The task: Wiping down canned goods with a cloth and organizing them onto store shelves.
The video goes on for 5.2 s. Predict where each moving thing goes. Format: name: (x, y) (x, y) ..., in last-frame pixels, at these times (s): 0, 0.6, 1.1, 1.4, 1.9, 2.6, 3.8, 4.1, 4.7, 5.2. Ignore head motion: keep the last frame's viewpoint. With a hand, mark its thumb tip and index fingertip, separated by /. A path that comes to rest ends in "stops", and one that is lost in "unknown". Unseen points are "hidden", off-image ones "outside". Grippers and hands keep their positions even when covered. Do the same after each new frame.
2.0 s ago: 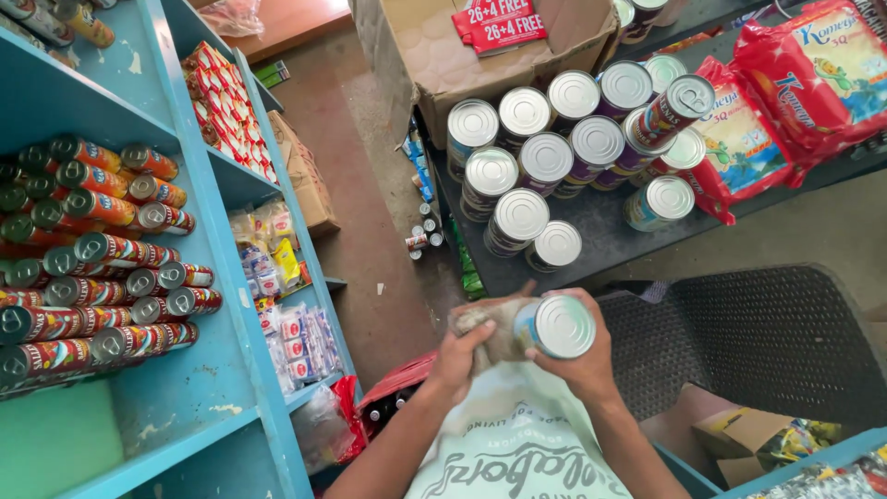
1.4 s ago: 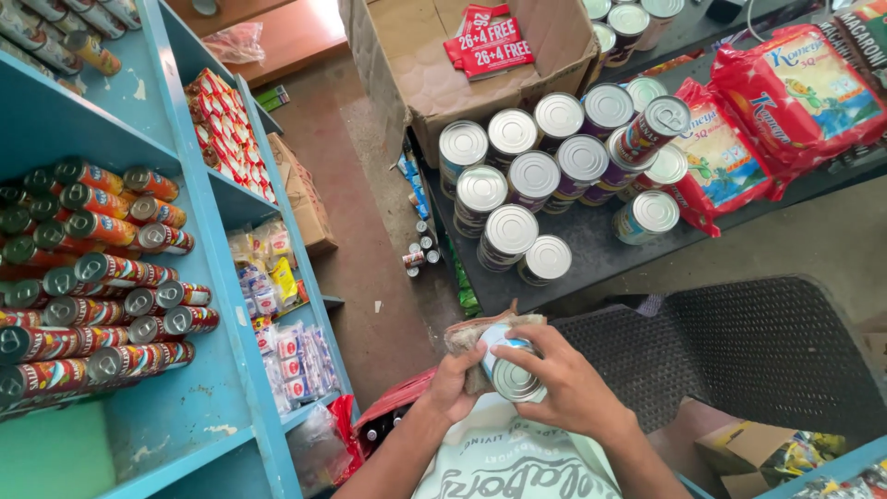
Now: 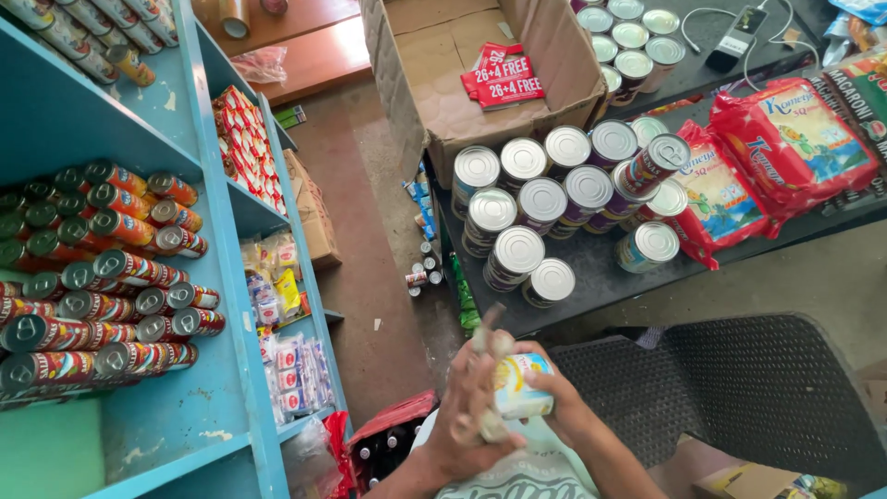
beige cleaning cloth: (485, 381) (500, 392) (474, 382) (465, 361) (451, 376) (452, 374) (468, 366) (479, 376) (474, 365) (473, 379)
blue and white Doreen milk can: (523, 387) (536, 392) (514, 395) (503, 378) (495, 384) (497, 395) (524, 371) (552, 363) (534, 379) (529, 376)
left hand: (525, 436)/(490, 360) (535, 427)/(517, 377) (494, 381)/(499, 349) (498, 400)/(480, 382) (475, 382)/(474, 352) (471, 379)/(478, 342) (488, 379)/(480, 355) (498, 389)/(495, 369) (492, 377)/(489, 359) (493, 395)/(497, 384)
right hand: (529, 382)/(513, 352) (539, 382)/(513, 349) (511, 425)/(506, 367) (519, 399)/(512, 345) (501, 421)/(502, 364) (503, 425)/(497, 369) (516, 404)/(537, 346) (546, 390)/(566, 337) (536, 406)/(540, 349) (526, 408)/(538, 352)

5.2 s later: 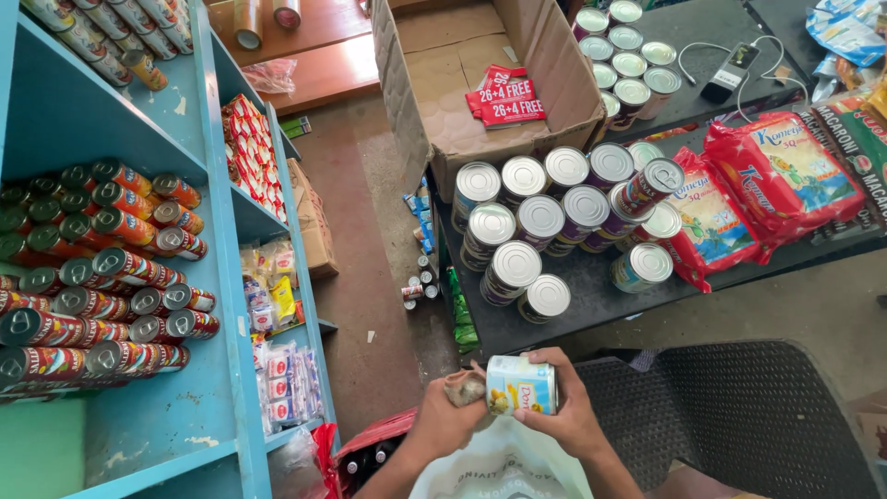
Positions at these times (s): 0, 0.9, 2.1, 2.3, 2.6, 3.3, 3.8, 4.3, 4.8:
beige cleaning cloth: (466, 388) (456, 388) (470, 402) (490, 423) (488, 412) (495, 429) (471, 376) (486, 410) (488, 425)
blue and white Doreen milk can: (521, 387) (521, 402) (543, 403) (554, 402) (561, 400) (561, 401) (539, 407) (559, 402) (554, 400)
left hand: (485, 405)/(489, 393) (472, 396)/(476, 381) (501, 417)/(501, 401) (510, 445)/(512, 425) (506, 424)/(506, 405) (514, 450)/(514, 428) (492, 391)/(492, 376) (507, 430)/(508, 410) (513, 441)/(511, 425)
right hand: (518, 418)/(530, 363) (519, 438)/(526, 384) (541, 443)/(552, 388) (550, 442)/(566, 381) (557, 441)/(574, 377) (558, 441)/(570, 377) (539, 449)/(548, 393) (558, 440)/(567, 379) (551, 439)/(560, 378)

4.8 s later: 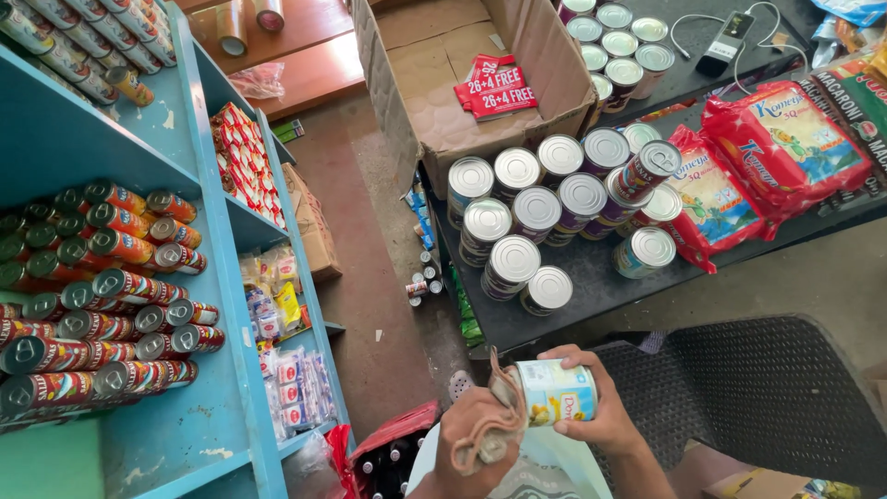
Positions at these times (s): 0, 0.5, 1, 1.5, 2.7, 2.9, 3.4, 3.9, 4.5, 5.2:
beige cleaning cloth: (489, 423) (471, 400) (518, 437) (488, 410) (461, 365) (460, 379) (465, 381) (462, 406) (463, 403) (523, 398)
blue and white Doreen milk can: (556, 392) (548, 404) (569, 392) (554, 393) (483, 401) (490, 408) (502, 410) (508, 410) (511, 414) (538, 407)
left hand: (516, 437)/(513, 421) (497, 416)/(496, 399) (542, 451)/(537, 441) (519, 423)/(517, 410) (440, 388)/(480, 355) (453, 391)/(481, 342) (467, 383)/(495, 354) (471, 389)/(497, 384) (482, 394)/(495, 387) (538, 424)/(529, 392)
right hand: (555, 431)/(561, 369) (558, 438)/(552, 373) (586, 421)/(576, 357) (569, 407)/(553, 358) (501, 463)/(506, 347) (487, 470)/(482, 364) (486, 451)/(495, 373) (499, 457)/(490, 380) (506, 453)/(497, 384) (522, 432)/(517, 369)

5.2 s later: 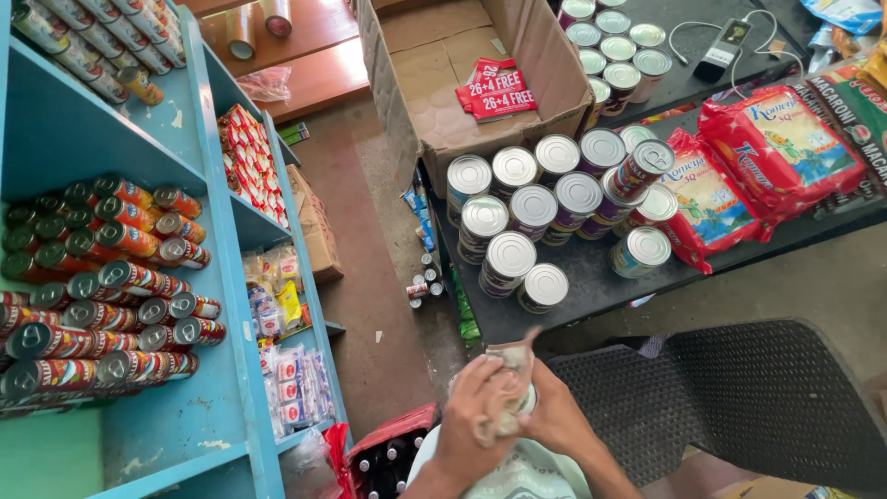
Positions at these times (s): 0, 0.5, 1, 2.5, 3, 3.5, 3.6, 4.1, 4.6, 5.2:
beige cleaning cloth: (506, 388) (497, 395) (566, 420) hidden hidden outside outside hidden hidden hidden
blue and white Doreen milk can: (523, 399) (527, 399) (582, 394) outside outside outside outside hidden hidden hidden
left hand: (520, 413)/(512, 382) (506, 415)/(509, 393) (577, 438)/(578, 418) unknown
right hand: (506, 423)/(502, 362) (519, 430)/(518, 372) (570, 431)/(572, 371) outside unknown

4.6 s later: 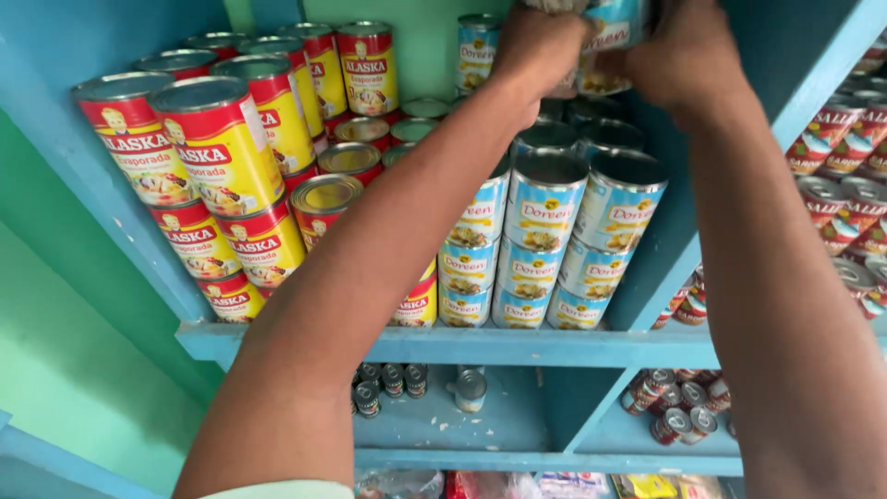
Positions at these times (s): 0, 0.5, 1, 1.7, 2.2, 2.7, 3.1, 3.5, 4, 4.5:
beige cleaning cloth: (554, 11) (608, 15) (611, 83) (697, 282) outside outside outside outside outside outside
blue and white Doreen milk can: (610, 44) (609, 83) (608, 111) hidden hidden hidden hidden hidden hidden hidden
left hand: (592, 28)/(590, 35) (617, 51)/outside (647, 36)/(676, 22) (659, 360)/(677, 293) outside outside outside outside outside outside
right hand: (604, 71)/(629, 14) (627, 110)/(644, 92) (646, 108)/(666, 75) (508, 369)/(512, 345) outside outside outside outside outside outside

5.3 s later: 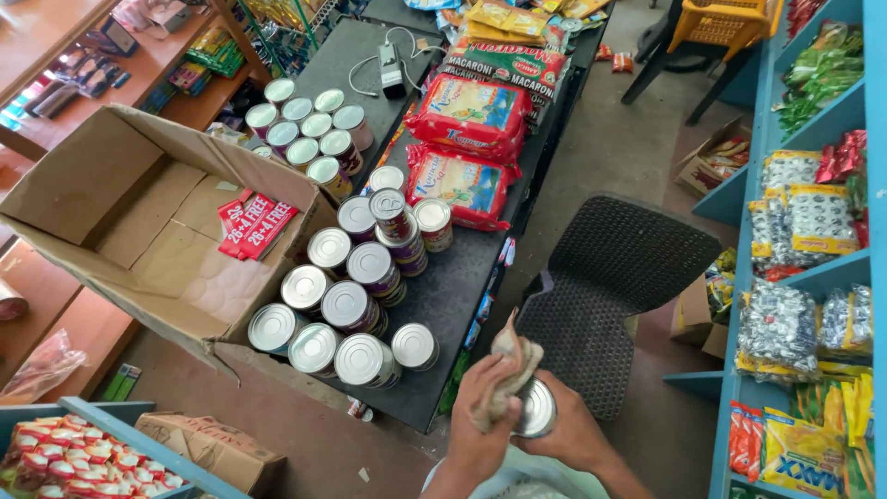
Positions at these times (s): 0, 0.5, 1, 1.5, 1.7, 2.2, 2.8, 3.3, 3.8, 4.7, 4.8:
beige cleaning cloth: (504, 374) (497, 394) (528, 408) (519, 395) (504, 384) (506, 410) (519, 377) (501, 378) (543, 394) (528, 388) (529, 406)
blue and white Doreen milk can: (532, 409) (527, 416) (556, 395) (531, 410) (521, 417) (526, 394) (540, 406) (558, 391) (556, 392) (553, 394) (547, 399)
left hand: (520, 406)/(517, 369) (512, 419)/(509, 396) (537, 432)/(536, 415) (530, 415)/(528, 397) (512, 402)/(509, 384) (502, 416)/(495, 400) (535, 396)/(517, 377) (511, 393)/(500, 364) (548, 427)/(548, 405) (521, 417)/(523, 392) (523, 433)/(526, 405)
right hand: (520, 442)/(526, 373) (510, 437)/(513, 379) (539, 416)/(557, 369) (512, 438)/(512, 385) (507, 440)/(507, 390) (515, 415)/(525, 368) (509, 430)/(524, 376) (532, 415)/(558, 363) (538, 412)/(551, 356) (529, 413)/(549, 372) (530, 415)/(543, 378)

